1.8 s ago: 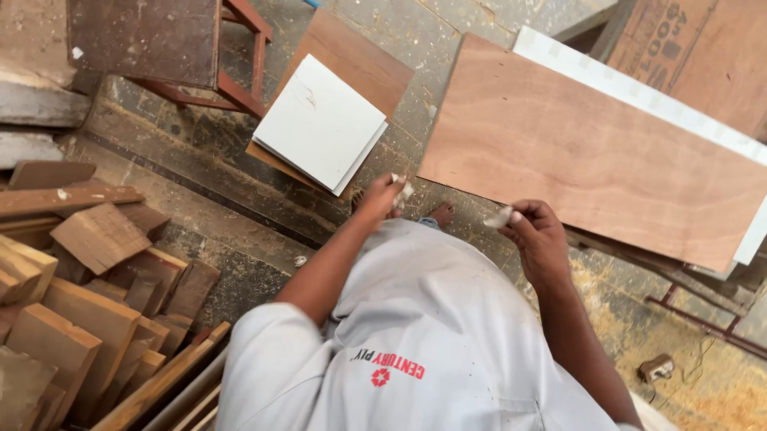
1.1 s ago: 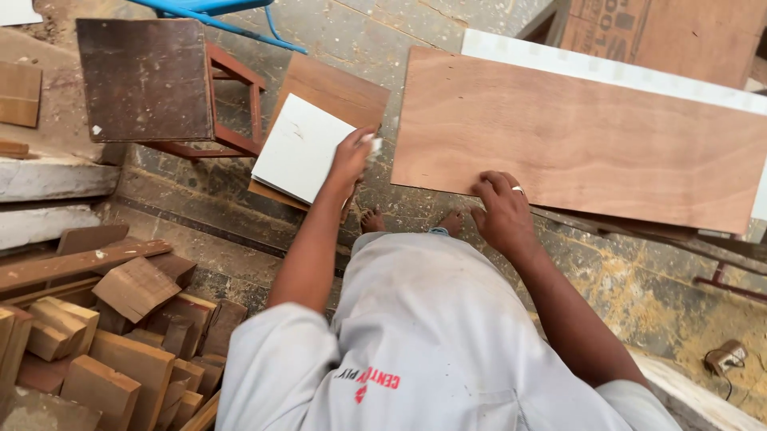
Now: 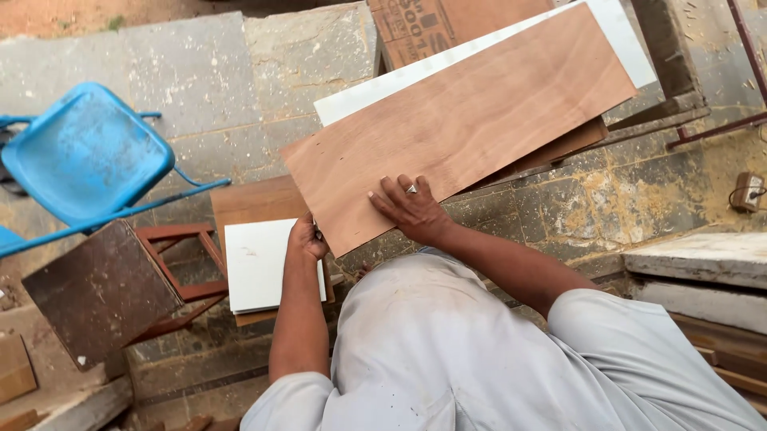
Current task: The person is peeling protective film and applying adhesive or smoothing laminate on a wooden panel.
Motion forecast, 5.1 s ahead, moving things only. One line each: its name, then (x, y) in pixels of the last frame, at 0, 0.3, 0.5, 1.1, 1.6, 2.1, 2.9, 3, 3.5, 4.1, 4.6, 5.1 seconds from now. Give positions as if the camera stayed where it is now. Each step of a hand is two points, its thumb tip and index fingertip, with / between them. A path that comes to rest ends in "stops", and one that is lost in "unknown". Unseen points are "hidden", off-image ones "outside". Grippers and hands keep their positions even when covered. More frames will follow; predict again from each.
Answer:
long plywood panel with white laminate face: (458, 129) (464, 123) (459, 106) (423, 82) (437, 51) (424, 71) (407, 104) (406, 113) (423, 139) (433, 145) (446, 156) (446, 156)
crumpled clear protective film: hidden hidden hidden (333, 210) (260, 204) hidden hidden hidden (171, 220) hidden hidden hidden
left hand: (315, 206)/(327, 208) (310, 203)/(319, 197) (288, 193)/(298, 187) (317, 199)/(321, 193) (241, 188)/(253, 192) (133, 174)/(153, 153) (79, 158)/(122, 158) (125, 159)/(156, 173) (161, 220)/(144, 214) (272, 208)/(263, 220) (304, 218)/(297, 225) (334, 216)/(329, 220)
right hand: (401, 208)/(374, 191) (400, 205)/(371, 186) (384, 189)/(352, 165) (317, 119)/(312, 95) (299, 113)/(294, 88) (416, 68)/(428, 50) (599, 24)/(619, 5) (581, 33)/(602, 21) (534, 70)/(548, 55) (376, 192)/(373, 180) (364, 201)/(362, 192) (360, 203)/(359, 195)

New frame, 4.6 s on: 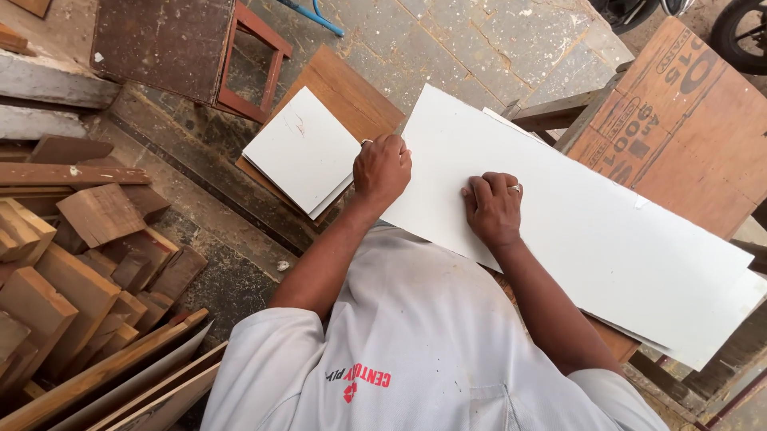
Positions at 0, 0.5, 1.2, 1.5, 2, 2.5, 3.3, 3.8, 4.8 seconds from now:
left hand: (410, 156)/(400, 155) (433, 179)/(426, 177) (417, 98)/(420, 81) (408, 101)/(410, 104) (409, 106)/(405, 102) (449, 142)/(457, 133) (547, 184)/(552, 175) (550, 175)/(548, 174) (543, 192)/(538, 185)
right hand: (465, 191)/(471, 184) (460, 190)/(466, 183) (463, 194)/(467, 192) (468, 204)/(471, 203) (531, 207)/(536, 203) (583, 218)/(606, 199) (566, 208)/(569, 207) (568, 200)/(571, 200) (555, 200)/(555, 200)

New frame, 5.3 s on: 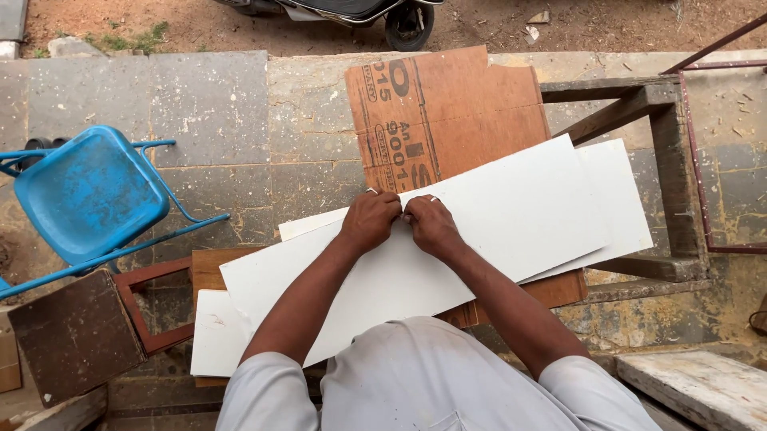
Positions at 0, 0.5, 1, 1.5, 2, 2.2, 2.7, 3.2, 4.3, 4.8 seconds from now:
long plywood panel with white laminate face: (419, 251) (419, 251) (419, 251) (419, 251) (419, 251) (419, 251) (419, 251) (428, 262) (392, 263) (392, 263)
left hand: (394, 213)/(394, 215) (384, 225)/(390, 222) (380, 233)/(380, 228) (391, 232)/(391, 230) (397, 242)/(393, 240) (403, 257)/(397, 259) (401, 258)/(393, 257) (391, 251)/(388, 238) (414, 264)/(400, 264) (413, 277)/(397, 283)
right hand: (413, 215)/(412, 218) (400, 221)/(398, 218) (394, 227)/(394, 228) (402, 234)/(399, 226) (425, 215)/(421, 206) (428, 216)/(424, 206) (416, 245)/(405, 244) (417, 254)/(417, 256) (436, 243)/(426, 224) (418, 271)/(406, 264)

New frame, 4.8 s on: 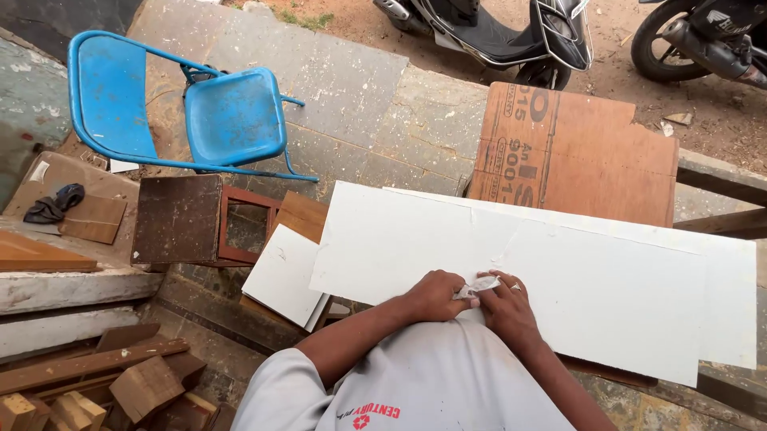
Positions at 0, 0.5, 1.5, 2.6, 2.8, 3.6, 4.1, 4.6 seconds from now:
crumpled clear protective film: (477, 286) (483, 266) (469, 278) (490, 278) (426, 201) (486, 269) (438, 243) (482, 258)
left hand: (476, 305)/(457, 304) (469, 314)/(469, 257) (461, 289)/(465, 278) (498, 286)/(487, 286) (438, 207)/(440, 216) (472, 286)/(464, 281) (455, 246)/(443, 251) (485, 272)/(469, 270)
right hand: (483, 302)/(474, 290) (479, 286)/(479, 286) (475, 297)/(474, 299) (532, 245)/(534, 234) (539, 250)/(541, 241) (542, 253)/(544, 243) (543, 256)/(546, 247) (553, 262)/(557, 251)

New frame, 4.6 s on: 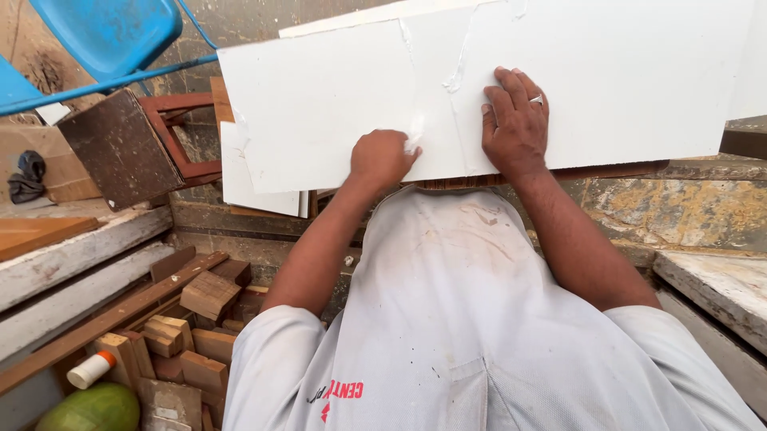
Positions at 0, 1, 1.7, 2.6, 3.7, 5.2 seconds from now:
crumpled clear protective film: (412, 135) (442, 190) (438, 203) (424, 167) (458, 120) (424, 162)
left hand: (420, 150)/(404, 155) (448, 170)/(448, 173) (423, 182)/(427, 188) (402, 163)/(422, 157) (438, 110)/(451, 108) (408, 139)/(413, 146)
right hand: (490, 108)/(490, 93) (524, 123)/(528, 114) (519, 137)/(524, 131) (522, 150)/(525, 144) stops

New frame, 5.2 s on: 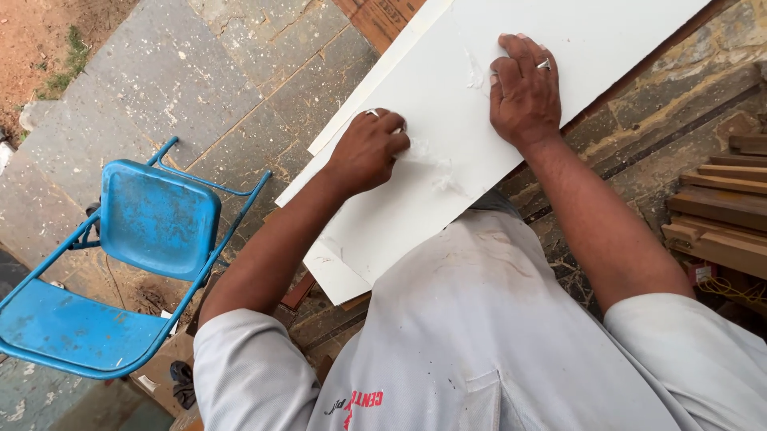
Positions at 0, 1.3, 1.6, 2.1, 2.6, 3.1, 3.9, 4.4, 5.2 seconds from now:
crumpled clear protective film: (422, 156) (374, 227) (366, 243) (343, 273) (312, 293) (277, 282) (305, 232) (299, 249) (298, 280)
left hand: (393, 150)/(402, 151) (381, 265)/(373, 266) (374, 289)/(367, 291) (355, 331)/(350, 334) (332, 362)/(327, 365) (265, 324)/(245, 320) (285, 205)/(283, 220) (284, 228)/(290, 257) (316, 292)/(331, 314)
right hand: (500, 76)/(499, 69) (491, 67)/(487, 61) (488, 64)/(484, 59) (479, 59)/(476, 54) (466, 54)/(460, 48) (449, 53)/(445, 33) (295, 153)/(286, 131) (303, 155)/(289, 127) (295, 154)/(280, 128)

